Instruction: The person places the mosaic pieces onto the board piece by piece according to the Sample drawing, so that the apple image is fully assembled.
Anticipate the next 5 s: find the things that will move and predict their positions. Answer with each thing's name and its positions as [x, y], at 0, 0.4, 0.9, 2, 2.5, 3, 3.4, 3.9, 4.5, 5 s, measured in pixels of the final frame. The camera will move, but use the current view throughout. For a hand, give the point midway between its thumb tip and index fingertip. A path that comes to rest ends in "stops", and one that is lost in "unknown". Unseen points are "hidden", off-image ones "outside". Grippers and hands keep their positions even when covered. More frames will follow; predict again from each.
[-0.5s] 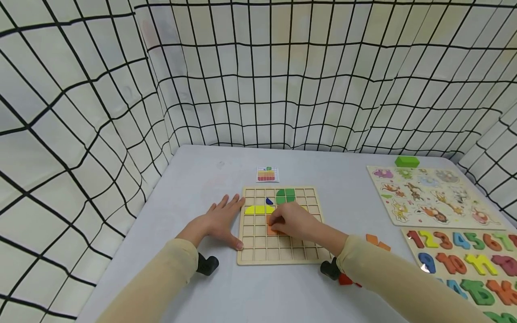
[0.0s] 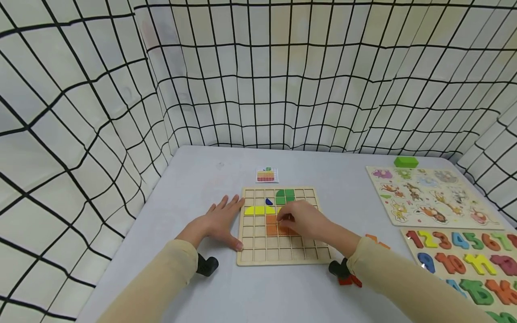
orange square tile: [384, 246] [384, 246] [383, 248] [349, 218] [280, 217] [260, 219] stops
right hand: [270, 224] [318, 230] [363, 241] [334, 218] [271, 214] [250, 215] [249, 218] [259, 218] [338, 233] [356, 240]

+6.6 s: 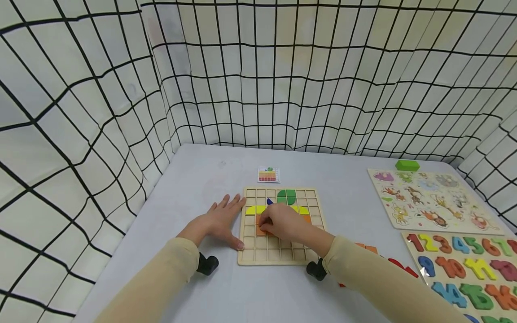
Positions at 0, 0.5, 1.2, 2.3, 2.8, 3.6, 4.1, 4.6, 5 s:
orange square tile: hidden hidden [371, 250] [306, 218] [260, 218] [250, 220] stops
right hand: [250, 227] [271, 224] [353, 248] [298, 216] [249, 215] [239, 217] [239, 218] [262, 216] [321, 220]

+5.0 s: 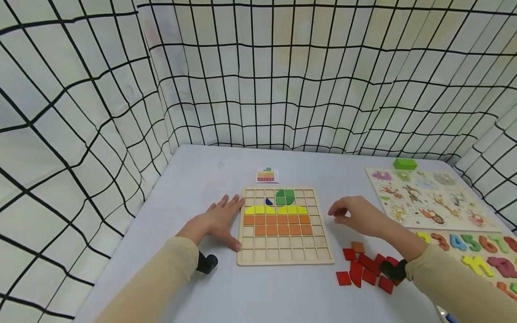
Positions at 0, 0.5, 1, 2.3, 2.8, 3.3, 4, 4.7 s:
orange square tile: [358, 247] [358, 246] [356, 237] [248, 230] stops
right hand: [320, 220] [343, 246] [342, 237] [237, 226] [236, 229] [253, 225] [346, 243] [365, 261]

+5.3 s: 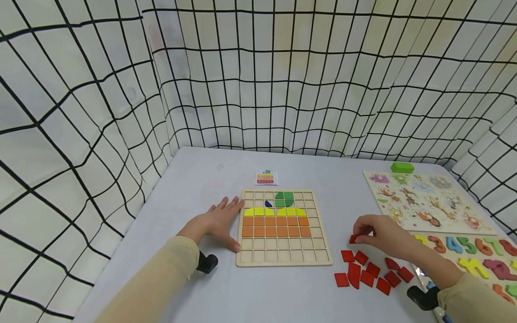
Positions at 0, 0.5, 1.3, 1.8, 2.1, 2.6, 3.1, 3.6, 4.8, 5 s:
red square tile: [355, 239] [295, 233] [248, 243] stops
red square tile: [348, 256] [348, 256] [348, 256] [348, 256] [348, 256] [348, 256] [347, 255] [345, 251] [260, 243] [260, 243]
right hand: [342, 239] [285, 231] [237, 239] [237, 241] [241, 240] [304, 239] [334, 254] [332, 250] [249, 239] [249, 240]

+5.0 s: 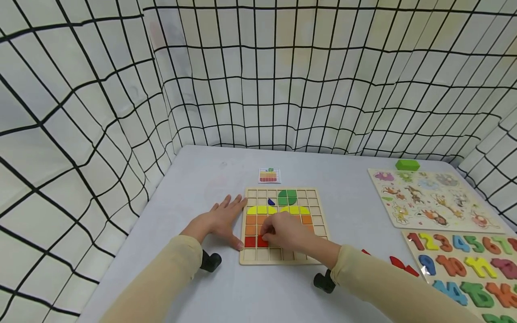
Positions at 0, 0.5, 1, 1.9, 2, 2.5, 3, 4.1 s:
red square tile: [412, 271] [412, 271] [412, 271] [412, 271] [410, 272] [407, 259] [321, 235] [274, 242]
right hand: [251, 238] [251, 239] [277, 233] [393, 268] [394, 269] [391, 260] [310, 231] [264, 239]

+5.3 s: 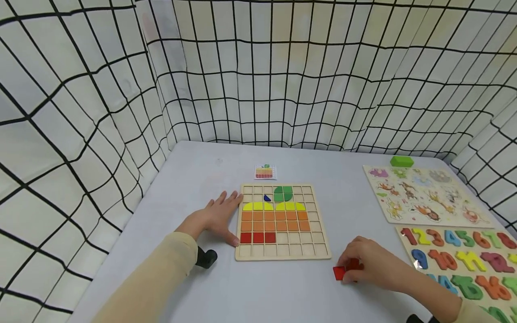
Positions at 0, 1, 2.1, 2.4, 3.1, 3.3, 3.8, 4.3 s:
red square tile: [340, 273] [300, 239] [283, 238] stops
right hand: [327, 271] [289, 236] [274, 234] [294, 231] [338, 265] [337, 264] [338, 261] [336, 259]

